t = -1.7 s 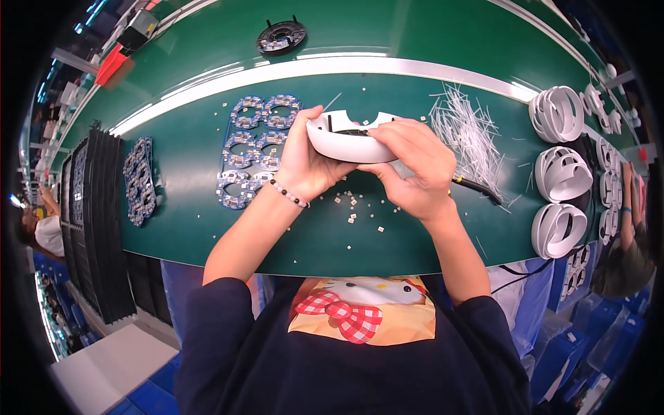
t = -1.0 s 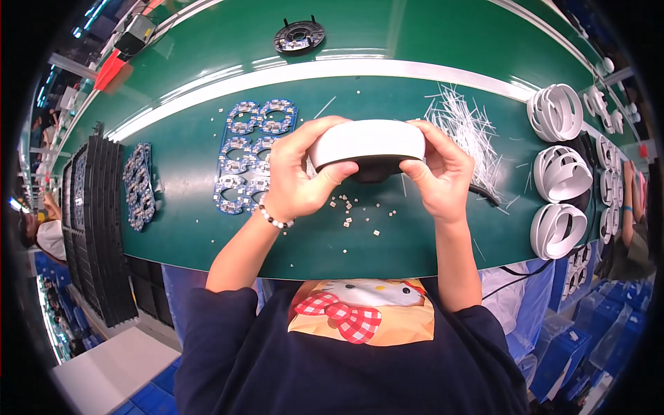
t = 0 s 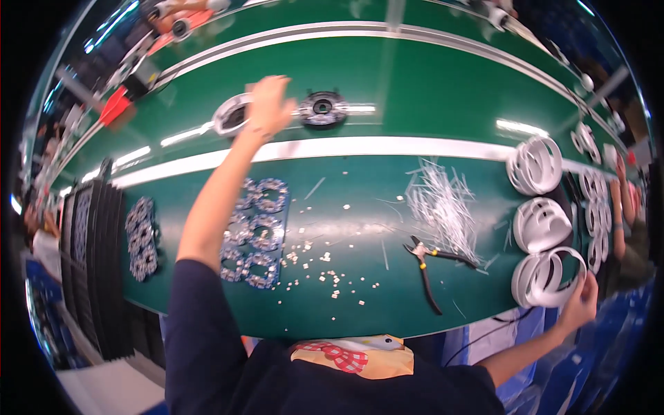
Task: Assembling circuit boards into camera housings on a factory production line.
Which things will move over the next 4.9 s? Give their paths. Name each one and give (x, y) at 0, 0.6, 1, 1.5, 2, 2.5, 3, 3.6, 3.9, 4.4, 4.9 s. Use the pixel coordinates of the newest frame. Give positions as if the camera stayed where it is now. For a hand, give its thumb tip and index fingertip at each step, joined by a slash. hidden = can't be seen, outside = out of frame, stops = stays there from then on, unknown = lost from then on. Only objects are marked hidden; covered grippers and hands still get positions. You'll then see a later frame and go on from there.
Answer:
black disc with circuit board: (323, 110) (337, 131) (302, 189) (320, 247) (310, 259) (310, 259) (309, 262) (294, 250) (301, 254) (317, 198) (298, 107)
white housing ring: (560, 276) (432, 268) (425, 260) (319, 259) (297, 271) (301, 272) (299, 268) (290, 256) (299, 260) (316, 202) (298, 108)
left hand: (289, 100)/(287, 80) (328, 126)/(327, 118) (293, 202)/(284, 178) (256, 229)/(328, 213) (282, 220)/(319, 216) (280, 222)/(316, 216) (251, 220)/(324, 208) (262, 219)/(302, 199) (274, 211)/(312, 204) (290, 171)/(320, 174) (282, 98)/(278, 103)
right hand: (583, 275)/(589, 273) (444, 267)/(477, 233) (413, 283)/(454, 223) (323, 287)/(378, 201) (317, 295)/(343, 213) (318, 297)/(345, 216) (328, 294)/(333, 206) (314, 270)/(316, 231) (340, 260)/(330, 250) (365, 252)/(373, 218) (316, 310)/(306, 290)

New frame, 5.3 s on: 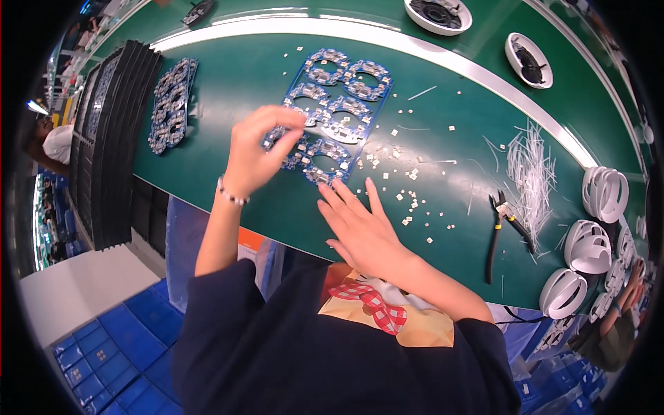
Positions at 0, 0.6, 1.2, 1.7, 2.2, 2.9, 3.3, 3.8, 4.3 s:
left hand: (296, 131)/(301, 122) (295, 149)/(296, 142) (295, 146)/(290, 141) (295, 140)/(289, 140) (299, 143)/(292, 141) (296, 140)/(293, 138) (313, 153)/(307, 147) (308, 149)/(303, 147) (315, 154)/(320, 143)

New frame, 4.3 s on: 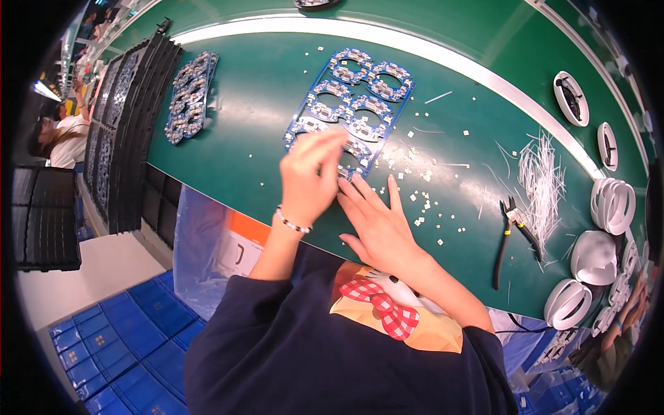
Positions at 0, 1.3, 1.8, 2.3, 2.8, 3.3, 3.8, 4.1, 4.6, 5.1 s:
left hand: (336, 149)/(341, 138) (293, 123)/(286, 117) (304, 129)/(302, 126) (341, 144)/(344, 138) (304, 142)/(300, 137) (321, 146)/(321, 145) (320, 145)/(317, 140) (311, 139)/(312, 135) (327, 152)/(322, 148) (325, 151)/(321, 148)

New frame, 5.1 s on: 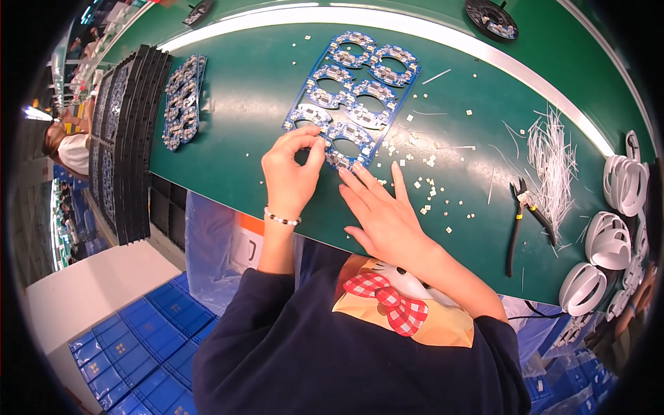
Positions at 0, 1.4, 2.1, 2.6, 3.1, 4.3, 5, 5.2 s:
black disc with circuit board: (491, 20) (491, 20) (491, 20) (491, 20) (609, 101) (450, 87) (435, 147) (436, 143)
white housing ring: (583, 289) (583, 289) (583, 289) (583, 289) (575, 289) (557, 192) (432, 144) (434, 144)
left hand: (323, 142)/(319, 140) (360, 111)/(357, 106) (350, 78)/(349, 74) (543, 47)/(536, 26) (549, 61)/(548, 58) (420, 130)/(410, 82) (384, 85)/(439, 97) (377, 87)/(438, 97)
right hand: (352, 227)/(346, 190) (349, 226)/(342, 187) (343, 219)/(337, 182) (586, 277)/(597, 277) (594, 290)/(600, 286) (526, 210)/(589, 176) (394, 201)/(494, 105) (397, 196)/(496, 108)

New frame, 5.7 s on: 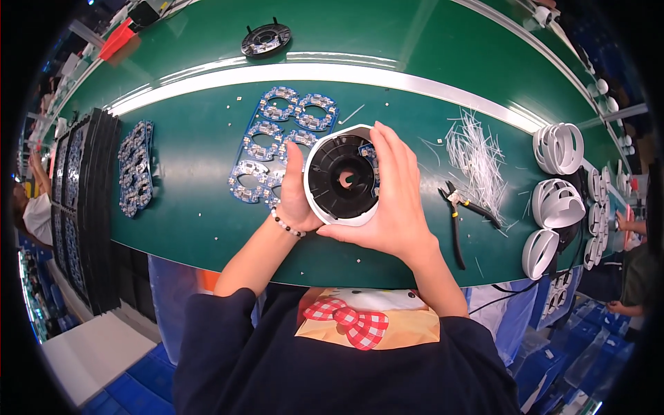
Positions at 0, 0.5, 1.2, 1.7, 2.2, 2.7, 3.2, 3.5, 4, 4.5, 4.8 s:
black disc with circuit board: (345, 177) (347, 178) (347, 164) (355, 175) (281, 28) (331, 22) stops
white housing ring: (347, 176) (348, 179) (347, 166) (354, 182) (283, 27) (330, 22) stops
black disc with circuit board: (266, 40) (266, 40) (266, 40) (266, 40) (266, 40) (266, 40) (382, 50) (389, 54) (360, 144) (367, 180) (365, 183)
white housing ring: (542, 254) (542, 254) (542, 254) (542, 254) (542, 254) (544, 258) (439, 211) (432, 208) (464, 184) (380, 179) (370, 186)
left hand: (274, 139)/(355, 137) (313, 165)/(355, 141) (302, 130)/(350, 129) (322, 145)/(358, 153) (224, 37)/(241, 33) (265, 1)/outside (342, 34)/(342, 15) (319, 39)/(320, 22) (341, 152)/(327, 124) (319, 138)/(376, 142) (323, 144)/(372, 145)
right hand: (332, 222)/(379, 126) (322, 219)/(392, 136) (360, 199)/(361, 181) (372, 204)/(380, 169) (542, 240)/(558, 236) (537, 255)/(537, 258) (399, 226)/(407, 228) (396, 243)/(443, 179) (435, 217)/(501, 159) (356, 228)/(423, 138) (345, 233)/(417, 144)

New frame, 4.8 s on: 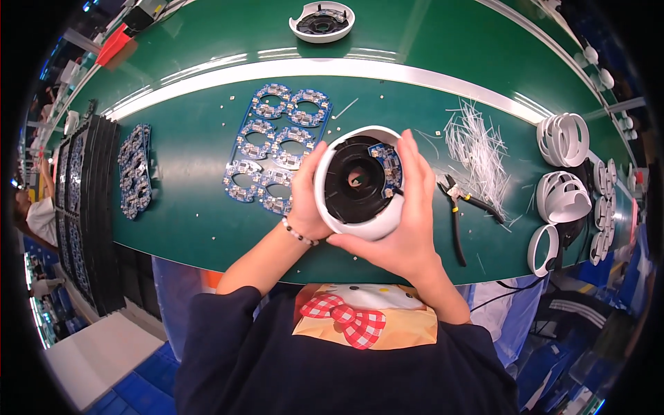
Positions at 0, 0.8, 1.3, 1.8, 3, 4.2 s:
black disc with circuit board: (358, 179) (349, 169) (340, 149) (300, 49) hidden hidden
white housing ring: (362, 184) (350, 168) (343, 155) (305, 48) hidden (357, 52)
left hand: (313, 141)/(363, 141) (317, 168)/(348, 136) (290, 120)/(341, 119) (266, 34)/(290, 36) (270, 180)/(268, 175) (295, 195)/(287, 191)
right hand: (337, 232)/(408, 138) (317, 207)/(398, 133) (365, 186)/(371, 157) (386, 319)/(384, 257) outside (300, 213)/(302, 208)

